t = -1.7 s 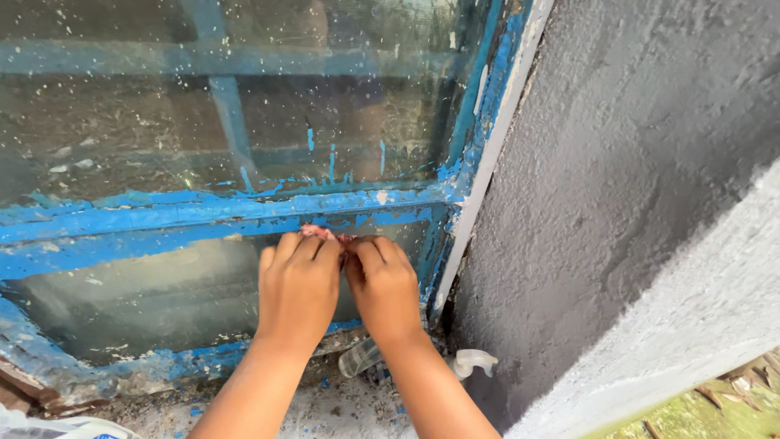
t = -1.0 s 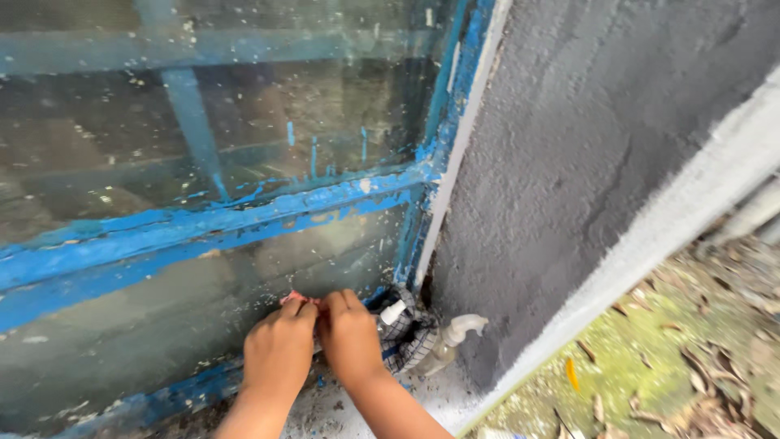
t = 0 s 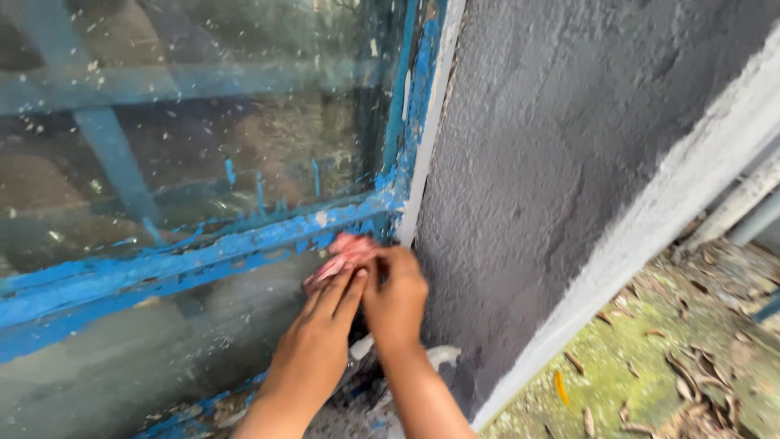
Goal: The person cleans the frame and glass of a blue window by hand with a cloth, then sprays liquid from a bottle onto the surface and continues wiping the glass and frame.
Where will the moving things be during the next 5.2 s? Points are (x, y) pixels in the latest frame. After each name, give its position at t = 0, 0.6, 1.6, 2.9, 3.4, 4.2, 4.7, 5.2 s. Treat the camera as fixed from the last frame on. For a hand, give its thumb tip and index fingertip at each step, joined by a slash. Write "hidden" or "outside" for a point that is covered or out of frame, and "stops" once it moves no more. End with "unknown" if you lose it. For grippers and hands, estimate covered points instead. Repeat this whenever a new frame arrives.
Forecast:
small red and pink patterned cloth: (345, 257) (358, 249) (250, 294) (344, 254) (207, 295) (122, 312) outside outside
left hand: (339, 318)/(356, 273) (362, 293)/(372, 253) (254, 330)/(253, 308) (319, 321)/(323, 275) (200, 357)/(195, 313) (73, 411)/(65, 358) outside outside
right hand: (371, 260)/(378, 253) (380, 259)/(386, 254) (274, 311)/(277, 307) (357, 262)/(363, 258) (222, 306)/(233, 299) (138, 327)/(148, 317) (23, 376)/(25, 369) outside

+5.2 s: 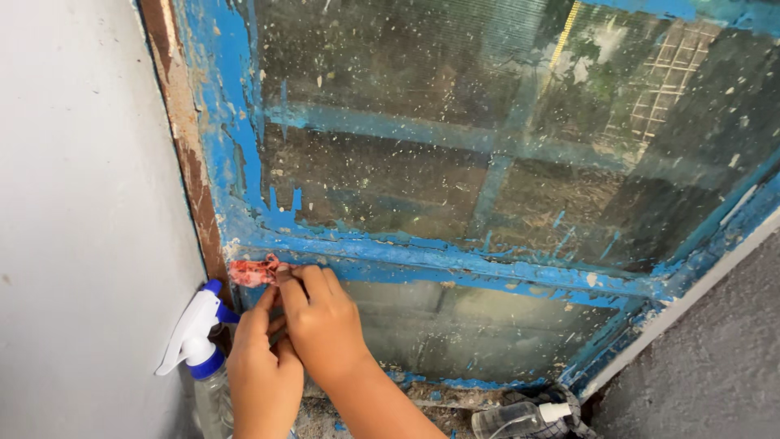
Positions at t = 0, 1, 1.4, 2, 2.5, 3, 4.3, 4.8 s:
small red and pink patterned cloth: (258, 272) (340, 285) (366, 256) (366, 264) (354, 325) (372, 361) (399, 322) (401, 355)
left hand: (282, 334)/(274, 287) (351, 323)/(341, 301) (367, 286)/(375, 255) (366, 279)/(369, 266) (351, 342)/(352, 333) (362, 371)/(366, 356) (399, 343)/(404, 333) (395, 368)/(399, 357)
right hand: (290, 300)/(283, 272) (367, 304)/(361, 283) (388, 288)/(384, 261) (391, 300)/(383, 273) (374, 357)/(368, 345) (383, 380)/(379, 371) (414, 350)/(414, 343) (417, 380)/(414, 371)

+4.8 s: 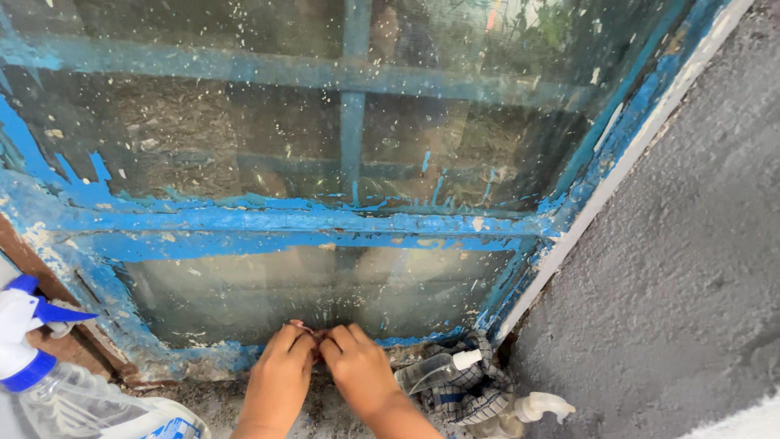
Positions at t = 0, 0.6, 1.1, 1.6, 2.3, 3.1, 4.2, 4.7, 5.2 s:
small red and pink patterned cloth: (312, 335) (349, 255) (338, 298) (330, 321) (419, 258) (415, 286) (455, 280) (496, 270) (437, 285)
left hand: (308, 350)/(311, 337) (353, 278)/(359, 261) (342, 324)/(347, 309) (333, 354)/(345, 332) (419, 288)/(430, 268) (409, 310)/(421, 294) (453, 301)/(458, 290) (488, 298)/(499, 282) (434, 314)/(442, 301)
right hand: (332, 358)/(327, 350) (372, 285)/(373, 273) (363, 326)/(360, 316) (361, 352)/(355, 343) (437, 289)/(439, 278) (430, 309)/(435, 301) (468, 303)/(471, 293) (506, 293)/(511, 285) (447, 311)/(455, 307)

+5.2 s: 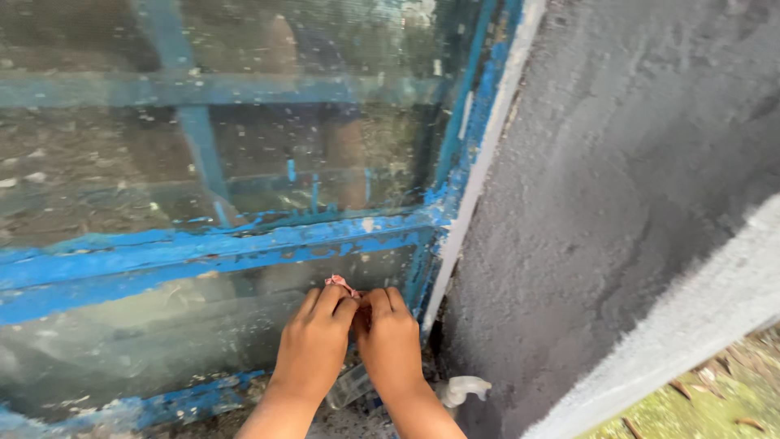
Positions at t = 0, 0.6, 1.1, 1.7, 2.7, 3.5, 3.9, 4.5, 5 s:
small red and pink patterned cloth: (345, 289) (152, 317) outside (160, 286) (410, 250) (321, 270) (206, 298) (5, 359) (96, 337)
left hand: (345, 319)/(351, 304) (155, 342)/(156, 326) outside (166, 308)/(162, 299) (405, 273)/(409, 261) (319, 295)/(327, 280) (208, 326)/(205, 313) (18, 367)/(8, 368) (108, 355)/(105, 348)
right hand: (360, 313)/(366, 307) (189, 333)/(175, 318) (4, 379)/outside (197, 310)/(180, 295) (425, 264)/(424, 253) (341, 289)/(343, 283) (234, 317)/(232, 307) (65, 374)/(45, 359) (140, 351)/(131, 343)

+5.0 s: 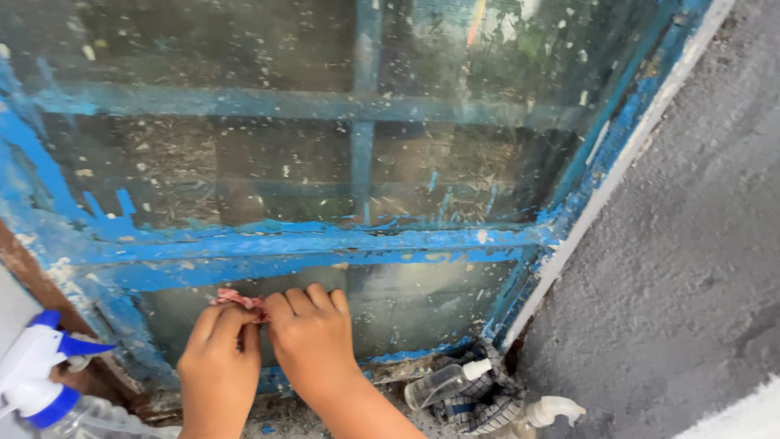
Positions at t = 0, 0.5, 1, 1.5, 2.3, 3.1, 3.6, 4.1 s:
small red and pink patterned cloth: (246, 304) (385, 295) (463, 289) (435, 295) (275, 329) (226, 356) (350, 335) (423, 306)
left hand: (249, 320)/(249, 314) (382, 314)/(386, 306) (461, 321)/(472, 300) (433, 316)/(437, 307) (272, 347)/(271, 335) (226, 359)/(224, 355) (340, 346)/(343, 335) (421, 323)/(422, 308)
right hand: (278, 321)/(275, 313) (405, 313)/(408, 305) (483, 299)/(486, 294) (454, 315)/(452, 304) (295, 342)/(289, 324) (245, 366)/(236, 345) (362, 344)/(358, 332) (446, 317)/(441, 304)

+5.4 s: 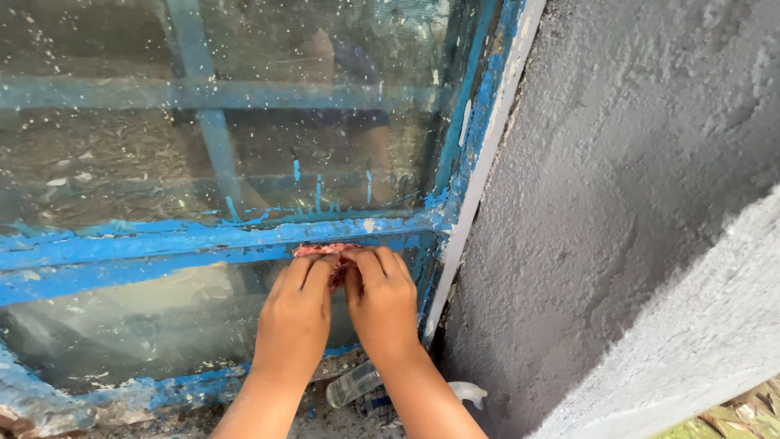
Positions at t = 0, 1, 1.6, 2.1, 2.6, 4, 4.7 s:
small red and pink patterned cloth: (330, 256) (272, 333) (239, 367) (152, 281) (142, 282) (160, 364) (27, 304)
left hand: (328, 282)/(331, 260) (258, 364)/(270, 335) (224, 389)/(236, 363) (138, 314)/(143, 284) (142, 300)/(137, 281) (155, 376)/(159, 358) (24, 323)/(26, 307)
right hand: (356, 266)/(350, 253) (299, 347)/(287, 326) (263, 369)/(254, 357) (183, 296)/(167, 282) (173, 301)/(159, 284) (185, 373)/(175, 364) (77, 334)/(50, 310)

